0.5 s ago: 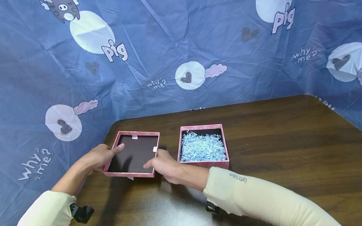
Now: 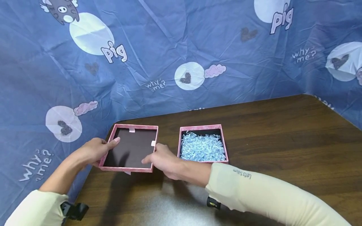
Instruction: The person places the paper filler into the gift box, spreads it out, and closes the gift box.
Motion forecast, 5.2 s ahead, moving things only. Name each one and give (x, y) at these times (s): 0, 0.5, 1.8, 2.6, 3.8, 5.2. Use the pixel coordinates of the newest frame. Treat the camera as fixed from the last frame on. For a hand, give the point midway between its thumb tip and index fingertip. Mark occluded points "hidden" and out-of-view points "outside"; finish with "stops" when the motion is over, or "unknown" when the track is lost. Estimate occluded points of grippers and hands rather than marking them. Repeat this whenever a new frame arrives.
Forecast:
pink gift box lid: (130, 148) (131, 136) (190, 121) (199, 115) (200, 119) (200, 115)
left hand: (116, 142) (116, 132) (170, 125) (177, 118) (171, 116) (171, 117)
right hand: (144, 155) (147, 144) (207, 127) (220, 116) (226, 113) (228, 115)

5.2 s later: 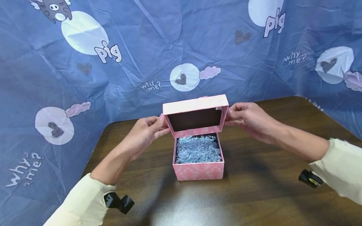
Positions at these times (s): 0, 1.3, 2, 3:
pink gift box lid: (196, 116) (198, 129) (198, 136) (197, 146)
left hand: (167, 118) (170, 135) (171, 143) (173, 153)
right hand: (223, 116) (221, 127) (220, 138) (220, 148)

